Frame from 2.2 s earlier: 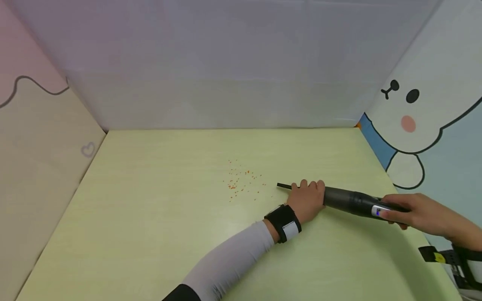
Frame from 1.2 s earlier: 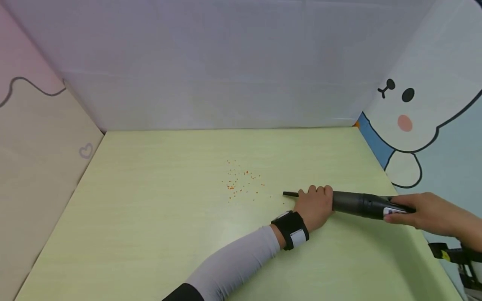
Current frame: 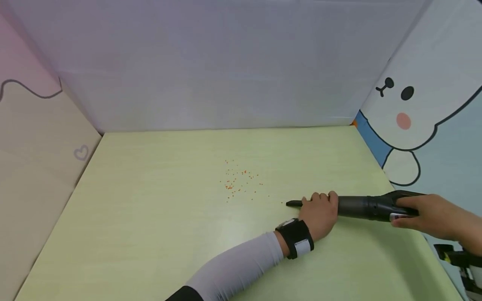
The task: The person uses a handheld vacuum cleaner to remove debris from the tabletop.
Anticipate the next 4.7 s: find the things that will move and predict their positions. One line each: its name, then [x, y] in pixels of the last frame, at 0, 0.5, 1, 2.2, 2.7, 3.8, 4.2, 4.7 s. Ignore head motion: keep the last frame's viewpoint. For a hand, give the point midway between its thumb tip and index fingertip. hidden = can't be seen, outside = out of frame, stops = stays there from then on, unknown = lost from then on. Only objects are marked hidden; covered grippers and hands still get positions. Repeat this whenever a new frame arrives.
black handheld vacuum cleaner: [359, 207] [360, 208] [360, 209] [357, 210] [354, 208] [347, 204] stops
left hand: [331, 201] [331, 203] [331, 204] [329, 207] [326, 204] [318, 202] stops
right hand: [392, 221] [393, 222] [393, 222] [390, 223] [388, 222] [378, 219] stops

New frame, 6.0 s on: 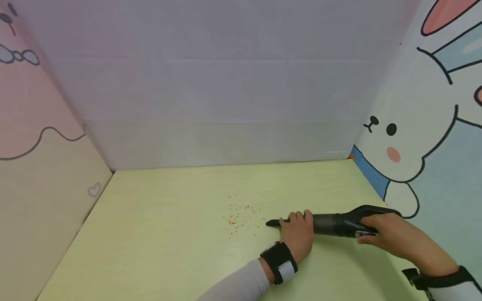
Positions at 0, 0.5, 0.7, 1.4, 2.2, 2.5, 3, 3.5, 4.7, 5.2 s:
black handheld vacuum cleaner: [334, 224] [332, 222] [331, 220] [327, 217] [323, 215] [326, 216] [327, 218] [326, 220] stops
left hand: [307, 221] [305, 219] [304, 218] [299, 214] [297, 211] [298, 213] [300, 216] [300, 217] [300, 222] [300, 223]
right hand: [360, 240] [356, 237] [354, 236] [346, 228] [341, 227] [345, 228] [346, 232] [345, 232] [349, 233] [350, 236]

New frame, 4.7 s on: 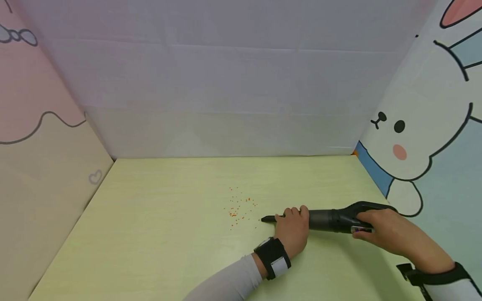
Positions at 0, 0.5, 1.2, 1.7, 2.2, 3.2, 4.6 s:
black handheld vacuum cleaner: [330, 220] [328, 220] [327, 220] [327, 223] [327, 223] [325, 223] [318, 220]
right hand: [352, 231] [353, 234] [353, 235] [354, 236] [354, 236] [352, 237] [342, 234]

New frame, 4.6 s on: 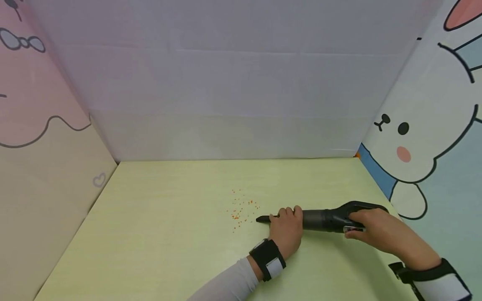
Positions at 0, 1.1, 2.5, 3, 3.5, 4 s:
black handheld vacuum cleaner: [323, 220] [323, 214] [320, 211] [320, 210] [319, 209] [315, 207]
left hand: [296, 217] [296, 210] [294, 208] [293, 206] [292, 204] [290, 203]
right hand: [348, 234] [343, 228] [339, 224] [340, 224] [337, 221] [335, 220]

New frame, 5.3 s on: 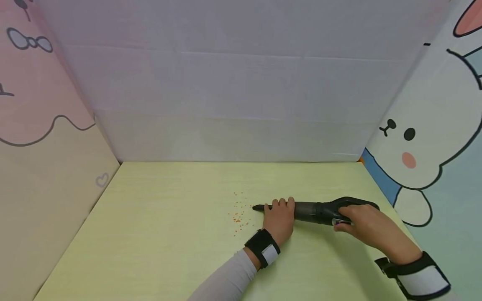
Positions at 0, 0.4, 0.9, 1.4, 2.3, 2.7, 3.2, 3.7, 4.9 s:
black handheld vacuum cleaner: [316, 212] [314, 212] [314, 211] [313, 210] [309, 208] [307, 206] [306, 206] [303, 204] [300, 201]
left hand: [290, 208] [288, 208] [287, 207] [287, 207] [285, 205] [283, 203] [282, 203] [280, 201] [277, 198]
right hand: [335, 225] [334, 225] [333, 224] [331, 223] [328, 221] [325, 218] [324, 218] [321, 217] [318, 215]

